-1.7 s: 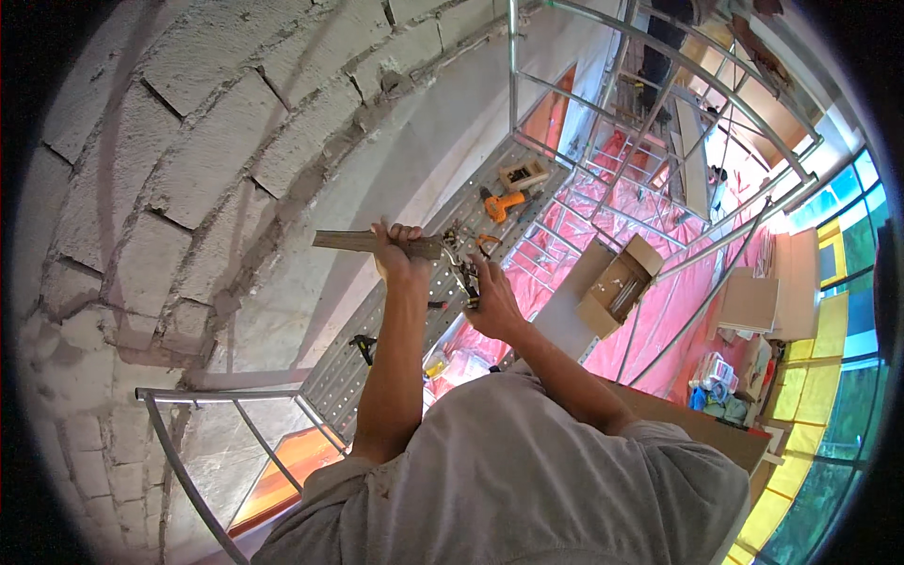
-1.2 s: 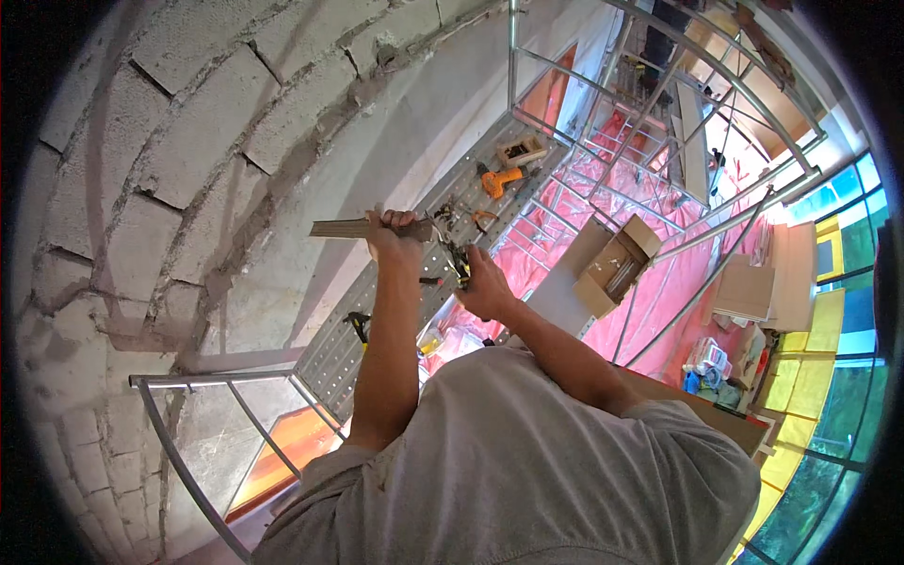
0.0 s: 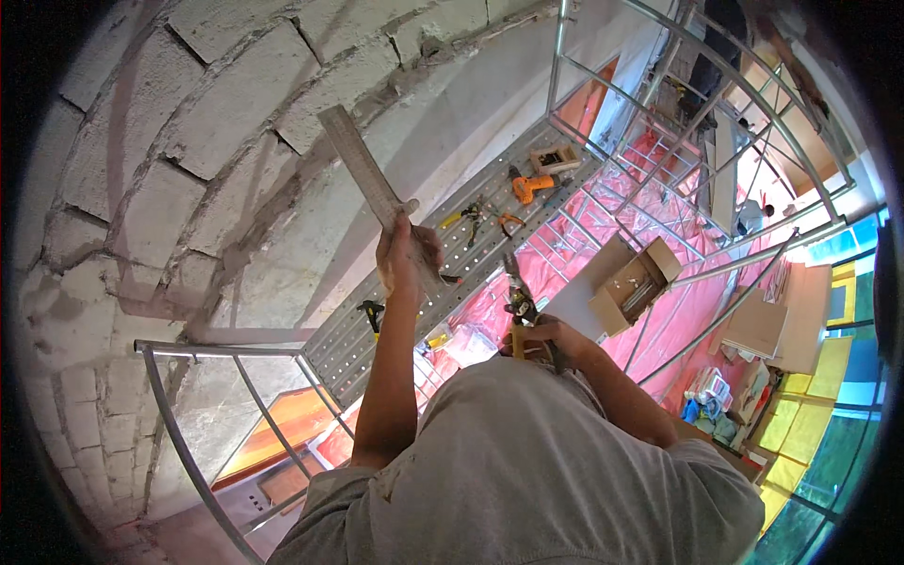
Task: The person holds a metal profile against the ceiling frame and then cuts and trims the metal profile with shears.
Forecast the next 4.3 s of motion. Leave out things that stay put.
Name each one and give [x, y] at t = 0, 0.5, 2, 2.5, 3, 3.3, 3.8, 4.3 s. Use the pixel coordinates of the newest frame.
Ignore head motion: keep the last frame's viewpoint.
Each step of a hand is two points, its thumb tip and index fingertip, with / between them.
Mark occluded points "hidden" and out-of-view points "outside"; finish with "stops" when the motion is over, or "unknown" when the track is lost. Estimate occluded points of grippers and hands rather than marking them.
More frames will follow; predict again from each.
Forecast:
grey metal profile: [381, 198] [400, 209] [456, 247] [463, 255] [486, 287] [489, 311] [475, 338] [482, 339]
yellow and black metal shears: [520, 301] [526, 284] [505, 289] [512, 292] [522, 317] [523, 342] [512, 369] [518, 359]
left hand: [398, 216]/[417, 218] [416, 236]/[428, 241] [432, 290]/[420, 292] [438, 300]/[427, 307] [463, 321]/[453, 323] [466, 337]/[461, 336] [466, 357]/[460, 372] [474, 358]/[469, 367]
right hand: [521, 335]/[513, 332] [516, 329]/[514, 307] [523, 334]/[520, 280] [524, 334]/[526, 282] [536, 354]/[530, 318] [534, 373]/[530, 349] [522, 395]/[522, 381] [525, 394]/[526, 373]

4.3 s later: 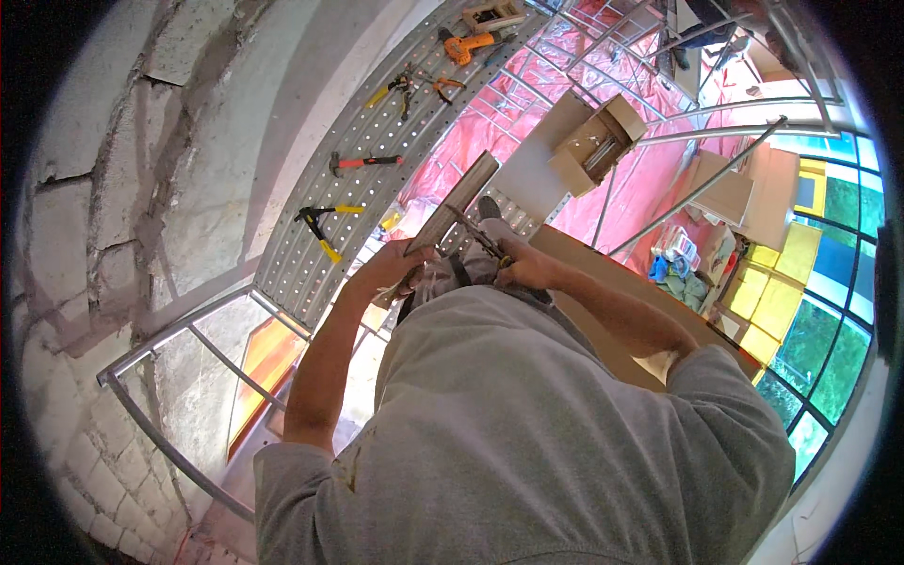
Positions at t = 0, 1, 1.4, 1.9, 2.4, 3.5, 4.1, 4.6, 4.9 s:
grey metal profile: [438, 226] [413, 231] [409, 250] [403, 231] [399, 237] [581, 125] [602, 129] [565, 149] [519, 179]
yellow and black metal shears: [484, 240] [466, 232] [469, 242] [467, 227] [473, 226] [623, 186] [633, 186] [611, 199] [571, 245]
left hand: [433, 251]/[429, 261] [409, 259]/[409, 272] [397, 278]/[395, 295] [396, 254]/[402, 273] [390, 253]/[384, 276] [566, 133]/[570, 136] [597, 138]/[597, 140] [565, 155]/[563, 156] [516, 187]/[510, 188]
right hand: [500, 281]/[495, 254] [478, 275]/[477, 239] [487, 272]/[485, 243] [481, 262]/[476, 230] [487, 261]/[478, 230] [627, 215]/[625, 195] [630, 206]/[627, 196] [604, 205]/[602, 203] [569, 246]/[565, 245]

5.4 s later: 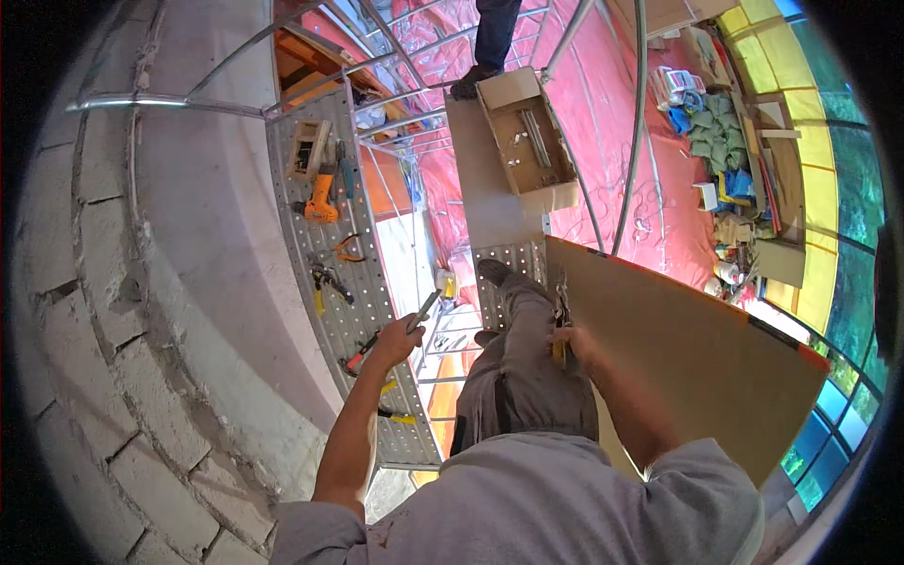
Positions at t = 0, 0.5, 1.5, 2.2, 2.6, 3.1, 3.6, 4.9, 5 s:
grey metal profile: [422, 311] [421, 344] [393, 347] [340, 389] [342, 401] [242, 454] [263, 499] [292, 484] [291, 483]
yellow and black metal shears: [562, 318] [526, 310] [423, 334] [404, 331] [409, 347] [393, 393] [368, 451] [382, 438] [381, 437]
left hand: [425, 331]/[424, 321] [413, 353]/[418, 334] [358, 363]/[376, 348] [322, 366]/[337, 358] [321, 382]/[327, 373] [209, 469]/[211, 440] [231, 503]/[228, 490] [248, 495]/[245, 476] [246, 496]/[243, 478]
right hand: [554, 335]/[552, 330] [515, 335]/[518, 327] [435, 377]/[421, 358] [417, 366]/[410, 340] [423, 380]/[418, 350] [414, 429]/[399, 385] [392, 480]/[375, 435] [422, 453]/[389, 418] [421, 453]/[389, 417]

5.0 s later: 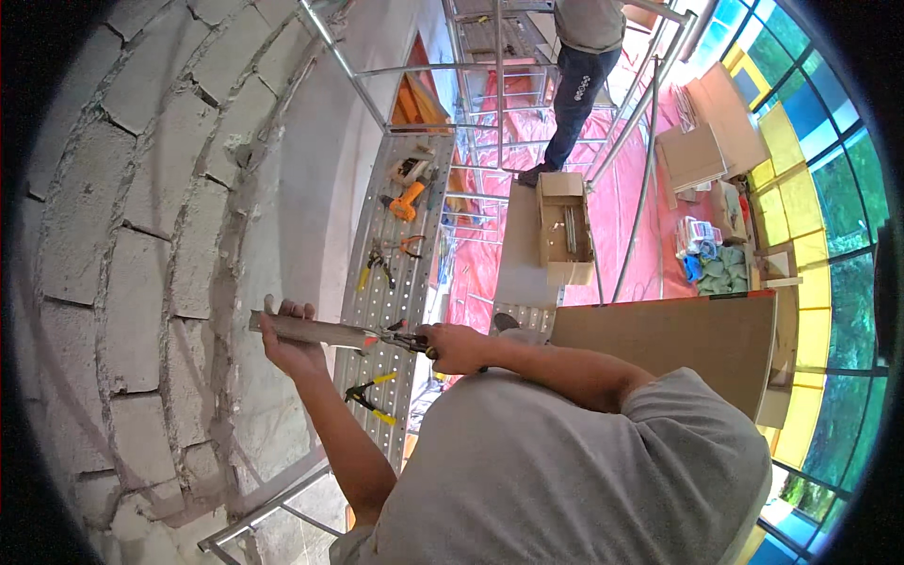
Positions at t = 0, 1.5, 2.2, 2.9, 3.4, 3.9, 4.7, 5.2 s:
grey metal profile: [311, 331] [296, 382] [294, 403] [314, 404] [323, 398] [349, 403] [315, 425] [288, 433]
yellow and black metal shears: [408, 340] [413, 365] [393, 367] [384, 381] [392, 377] [412, 381] [411, 373] [390, 384]
left hand: [259, 315]/[269, 301] [241, 371]/[254, 357] [253, 365]/[270, 370] [284, 362]/[300, 370] [297, 355]/[311, 366] [333, 364]/[340, 367] [281, 410]/[281, 406] [249, 434]/[243, 424]
right hand: [439, 363]/[421, 328] [433, 392]/[422, 365] [428, 378]/[400, 346] [413, 379]/[395, 361] [424, 372]/[401, 359] [439, 374]/[422, 363] [442, 384]/[426, 361] [419, 407]/[399, 385]

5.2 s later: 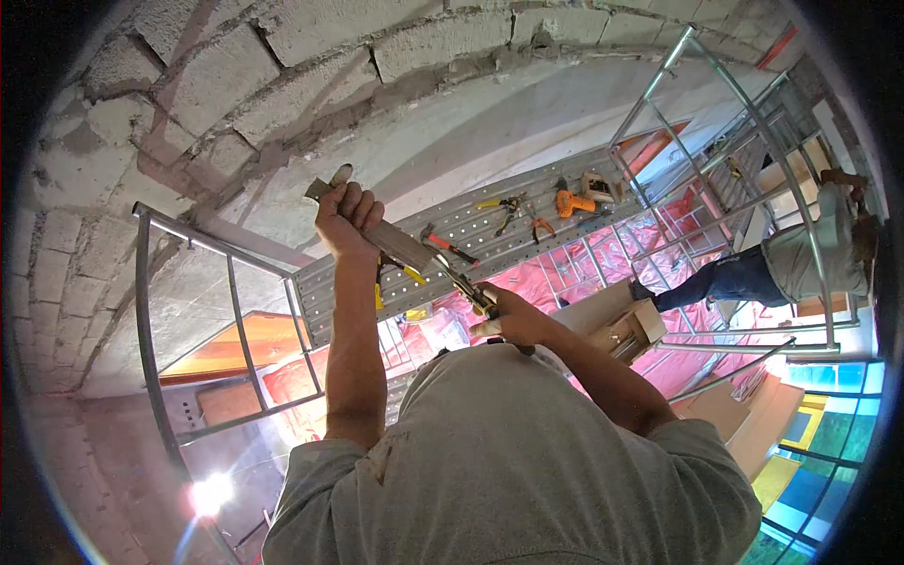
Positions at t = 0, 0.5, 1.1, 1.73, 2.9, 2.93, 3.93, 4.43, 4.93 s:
grey metal profile: [371, 226] [366, 222] [368, 221] [365, 227] [368, 212] [370, 213] [387, 232] [383, 224] [376, 207]
left hand: [341, 186]/[348, 173] [333, 181]/[341, 168] [339, 179]/[348, 160] [335, 186]/[342, 166] [337, 171]/[337, 176] [338, 171]/[337, 177] [357, 189]/[364, 168] [356, 181]/[364, 156] [349, 162]/[345, 177]
right hand: [473, 333]/[471, 302] [470, 341]/[465, 299] [461, 346]/[460, 310] [463, 341]/[467, 322] [464, 334]/[480, 318] [463, 333]/[481, 316] [473, 350]/[478, 312] [476, 346]/[483, 308] [474, 318]/[489, 296]

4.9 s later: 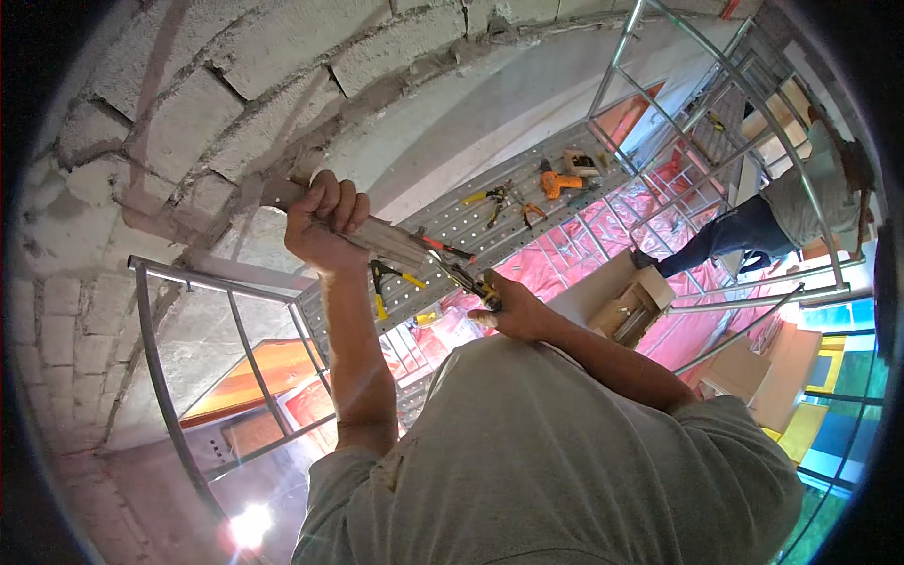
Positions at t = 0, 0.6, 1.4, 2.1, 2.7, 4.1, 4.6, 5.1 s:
grey metal profile: [349, 225] [362, 219] [378, 206] [378, 212] [379, 209] [400, 209] [410, 211] [412, 222]
yellow and black metal shears: [469, 282] [462, 281] [458, 274] [455, 277] [456, 270] [465, 276] stops
left hand: [314, 186]/[314, 200] [330, 182]/[329, 192] [348, 161]/[342, 187] [350, 172]/[342, 194] [357, 170]/[354, 170] [374, 163]/[377, 152] [385, 164]/[398, 140] [399, 186]/[406, 175]
right hand: [470, 315]/[483, 291] [465, 304]/[472, 289] [457, 298]/[464, 276] [460, 307]/[469, 277] [462, 301]/[470, 272] [468, 314]/[471, 281] [475, 314]/[478, 280] [481, 302]/[480, 285]

